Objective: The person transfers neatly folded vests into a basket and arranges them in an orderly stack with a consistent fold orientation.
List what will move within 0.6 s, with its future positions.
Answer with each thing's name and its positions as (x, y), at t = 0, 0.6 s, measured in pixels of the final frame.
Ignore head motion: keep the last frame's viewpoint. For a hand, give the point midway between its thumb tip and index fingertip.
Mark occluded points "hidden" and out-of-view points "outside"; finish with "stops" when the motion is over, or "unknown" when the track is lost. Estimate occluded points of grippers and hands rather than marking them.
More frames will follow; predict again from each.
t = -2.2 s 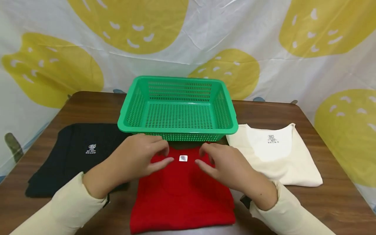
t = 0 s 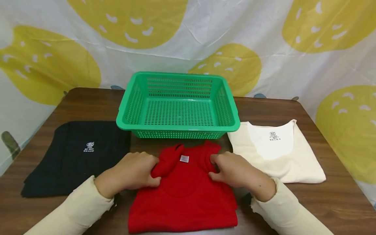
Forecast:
red folded vest: (183, 188) (186, 177)
left hand: (154, 172) (161, 167)
right hand: (209, 168) (215, 160)

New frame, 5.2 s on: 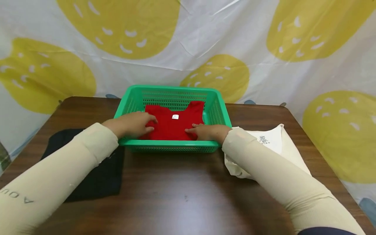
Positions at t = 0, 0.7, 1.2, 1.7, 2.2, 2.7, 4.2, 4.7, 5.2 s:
black folded vest: (96, 175) (96, 175) (83, 170) (83, 185) (95, 200) (108, 213) (148, 209) (160, 210) (169, 208)
left hand: (155, 126) (97, 121) (103, 150) (103, 164) (111, 174) (120, 186) (158, 188) (167, 188) (174, 190)
right hand: (186, 136) (185, 136) (185, 136) (185, 135) (185, 135) (185, 134) (182, 144) (184, 169) (191, 175)

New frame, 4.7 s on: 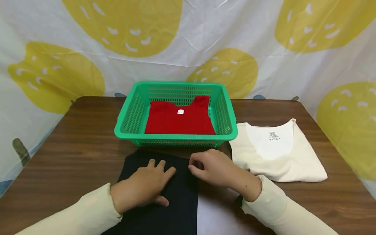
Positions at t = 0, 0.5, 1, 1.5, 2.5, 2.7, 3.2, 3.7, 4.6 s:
black folded vest: (159, 202) (167, 202) (175, 202) (180, 201) (175, 197) stops
left hand: (170, 183) (178, 185) (184, 186) (189, 187) (164, 165) (164, 164) (160, 160) (159, 160) (155, 168)
right hand: (187, 165) (194, 171) (201, 169) (202, 167) (200, 165) (200, 165) (201, 166) (203, 169) (202, 172)

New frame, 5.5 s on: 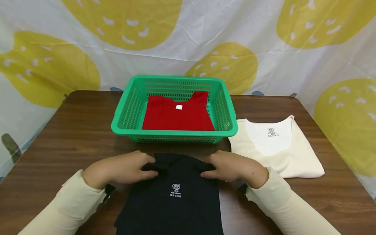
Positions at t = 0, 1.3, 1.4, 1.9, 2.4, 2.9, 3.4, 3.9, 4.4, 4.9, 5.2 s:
black folded vest: (173, 196) (173, 195) (173, 195) (172, 195) (173, 195) (173, 191) (174, 191) (175, 192) (176, 186) (175, 171) (176, 166)
left hand: (156, 172) (162, 163) (162, 163) (162, 163) (160, 162) (163, 159) (162, 159) (161, 162) (159, 161) (157, 151) (158, 143)
right hand: (201, 172) (199, 170) (199, 170) (200, 170) (200, 167) (200, 163) (198, 169) (195, 166) (195, 157) (200, 146) (199, 141)

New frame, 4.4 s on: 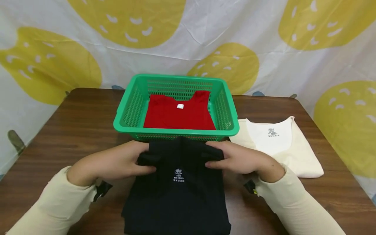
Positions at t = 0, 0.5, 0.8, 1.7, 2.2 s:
black folded vest: (177, 184) (177, 169) (178, 165) (179, 172) (182, 163)
left hand: (161, 160) (159, 149) (161, 142) (162, 148) (162, 144)
right hand: (196, 156) (201, 145) (200, 140) (196, 150) (200, 147)

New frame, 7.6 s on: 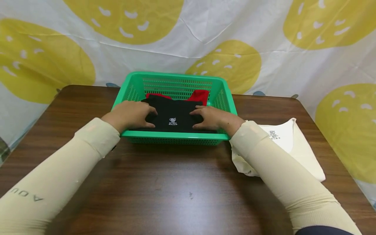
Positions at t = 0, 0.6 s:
right hand: (189, 120) (192, 105)

